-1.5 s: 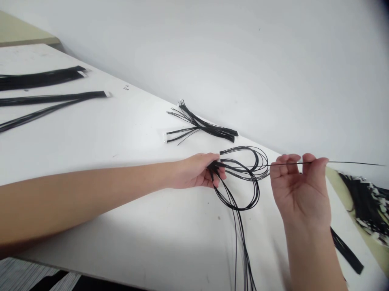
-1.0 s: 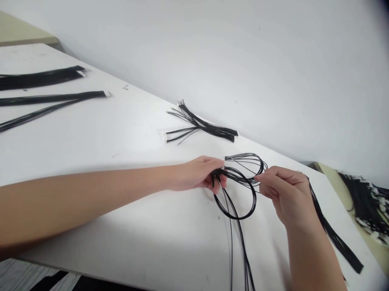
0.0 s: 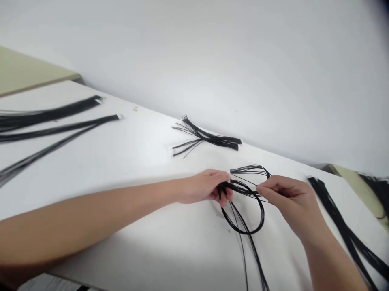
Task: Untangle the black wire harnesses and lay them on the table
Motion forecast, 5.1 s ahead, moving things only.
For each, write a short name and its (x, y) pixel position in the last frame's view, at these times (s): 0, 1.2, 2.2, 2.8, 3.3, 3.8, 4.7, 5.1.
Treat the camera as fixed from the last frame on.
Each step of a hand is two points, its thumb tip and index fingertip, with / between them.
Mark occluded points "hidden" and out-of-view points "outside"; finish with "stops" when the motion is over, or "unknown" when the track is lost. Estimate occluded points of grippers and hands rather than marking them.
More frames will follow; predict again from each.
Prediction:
black wire harness with white connectors: (242, 196) (254, 212) (252, 213) (254, 217) (250, 187) (247, 185) (250, 184) (250, 188)
left hand: (232, 176)/(230, 194) (242, 184)/(237, 198) (239, 184)/(237, 200) (240, 188)/(237, 208) (230, 164)/(232, 179) stops
right hand: (257, 188)/(262, 196) (261, 182)/(250, 182) (255, 185)/(248, 183) (253, 188)/(245, 190) (261, 181)/(271, 185) (248, 182)/(245, 182) (300, 192)/(292, 188) (322, 196)/(299, 178)

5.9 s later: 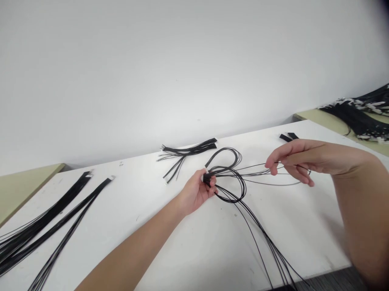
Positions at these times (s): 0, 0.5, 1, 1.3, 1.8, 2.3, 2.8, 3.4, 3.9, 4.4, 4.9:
black wire harness with white connectors: (226, 178) (225, 177) (226, 180) (228, 183) (229, 185) (230, 186) (231, 188) (230, 190) stops
left hand: (208, 170)/(212, 180) (207, 169)/(211, 179) (209, 170)/(214, 182) (211, 172)/(214, 184) (215, 175)/(216, 187) (216, 175)/(218, 189) (217, 177)/(219, 190) (216, 179)/(217, 191) (216, 179)/(218, 193) stops
right hand: (287, 160)/(269, 163) (301, 168)/(276, 168) (272, 131)/(259, 141) (235, 162)/(238, 167) (229, 169)/(229, 174) (229, 170)/(228, 174) (229, 170)/(228, 174) (228, 171)/(226, 176) (229, 173)/(227, 177) (227, 175)/(227, 181) (227, 176)/(227, 181)

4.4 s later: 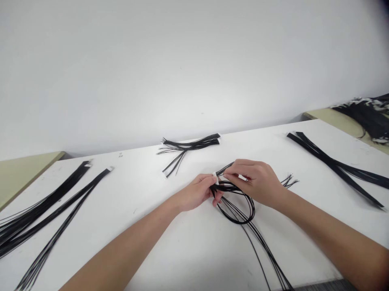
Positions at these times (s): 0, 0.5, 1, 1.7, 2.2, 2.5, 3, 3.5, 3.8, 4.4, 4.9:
black wire harness with white connectors: (233, 191) (232, 192) (233, 193) (233, 196) (231, 186) (227, 176) (222, 171) (224, 171) (225, 172) (229, 179) (229, 180)
left hand: (220, 178)/(221, 192) (220, 179)/(220, 193) (222, 179)/(219, 196) (219, 182)/(218, 198) (216, 174)/(216, 186) (208, 166)/(211, 177) (205, 164)/(211, 172) (206, 165)/(218, 171) (207, 164)/(219, 171) (212, 168)/(218, 178) (214, 168)/(218, 180)
right hand: (229, 174)/(229, 179) (229, 175)/(228, 180) (231, 176)/(230, 183) (234, 177)/(233, 184) (232, 171)/(229, 160) (234, 163)/(242, 159) (227, 180)/(234, 185) (224, 182)/(225, 186) (230, 171)/(234, 174) (281, 132)/(276, 134) (235, 168)/(236, 172)

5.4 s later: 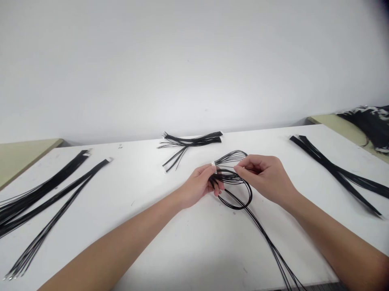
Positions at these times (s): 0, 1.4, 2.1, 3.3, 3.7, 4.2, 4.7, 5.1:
black wire harness with white connectors: (231, 179) (222, 167) (228, 173) (227, 171) (225, 169) (223, 168) (226, 169) (226, 169)
left hand: (218, 166)/(220, 177) (205, 159)/(208, 167) (210, 163)/(217, 171) stops
right hand: (237, 170)/(240, 176) (243, 165)/(246, 173) (224, 173)/(230, 185) (232, 163)/(236, 156) (229, 172)/(227, 172) (227, 172)/(229, 175) (240, 165)/(241, 166) (282, 132)/(277, 131)

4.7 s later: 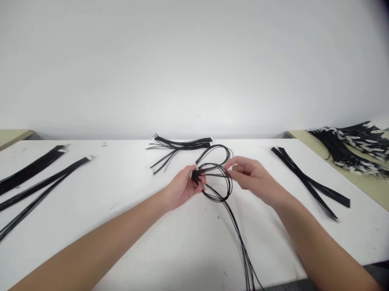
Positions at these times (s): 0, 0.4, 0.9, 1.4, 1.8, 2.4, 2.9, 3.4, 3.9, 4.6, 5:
black wire harness with white connectors: (213, 175) (213, 174) (218, 184) (219, 184) (219, 185) (219, 186) (218, 189) (218, 190) (212, 173) (216, 176) (217, 177)
left hand: (198, 166)/(204, 176) (198, 167)/(203, 177) (204, 174)/(209, 189) (206, 175)/(209, 192) (205, 175)/(209, 192) (206, 175)/(209, 192) (207, 178)/(210, 196) (207, 179)/(209, 196) (196, 167)/(201, 176) (200, 170)/(206, 182) (200, 170)/(208, 179)
right hand: (226, 171)/(227, 173) (263, 144)/(259, 143) (234, 167)/(234, 171) (230, 173)/(228, 179) (230, 173)/(227, 176) (230, 174)/(227, 179) (218, 177)/(215, 179) (218, 176)/(215, 180) (223, 173)/(229, 177) (215, 172)/(218, 179) (214, 173)/(220, 179)

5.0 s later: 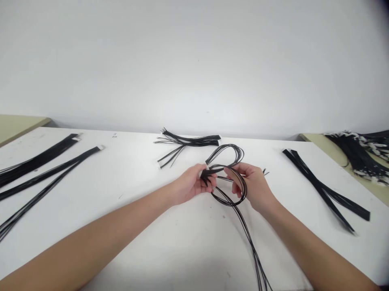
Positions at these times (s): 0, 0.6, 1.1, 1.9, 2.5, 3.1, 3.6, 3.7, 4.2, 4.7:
black wire harness with white connectors: (225, 175) (222, 172) (223, 174) (224, 176) (226, 177) (223, 179) (223, 181) (223, 182) (225, 186) (228, 190)
left hand: (207, 166)/(215, 177) (205, 165)/(214, 173) (205, 164)/(217, 173) (207, 165)/(216, 174) (209, 168)/(219, 178) (208, 162)/(215, 182) (207, 160)/(212, 185) (208, 161)/(212, 187) (212, 167)/(213, 194) (217, 175)/(216, 207)
right hand: (223, 170)/(228, 177) (219, 185)/(218, 190) (222, 181)/(223, 188) (227, 171)/(229, 172) (230, 170)/(230, 169) (229, 172)/(228, 172) (244, 159)/(243, 166) (255, 155)/(251, 158) (271, 147)/(267, 143) (237, 174)/(240, 182)

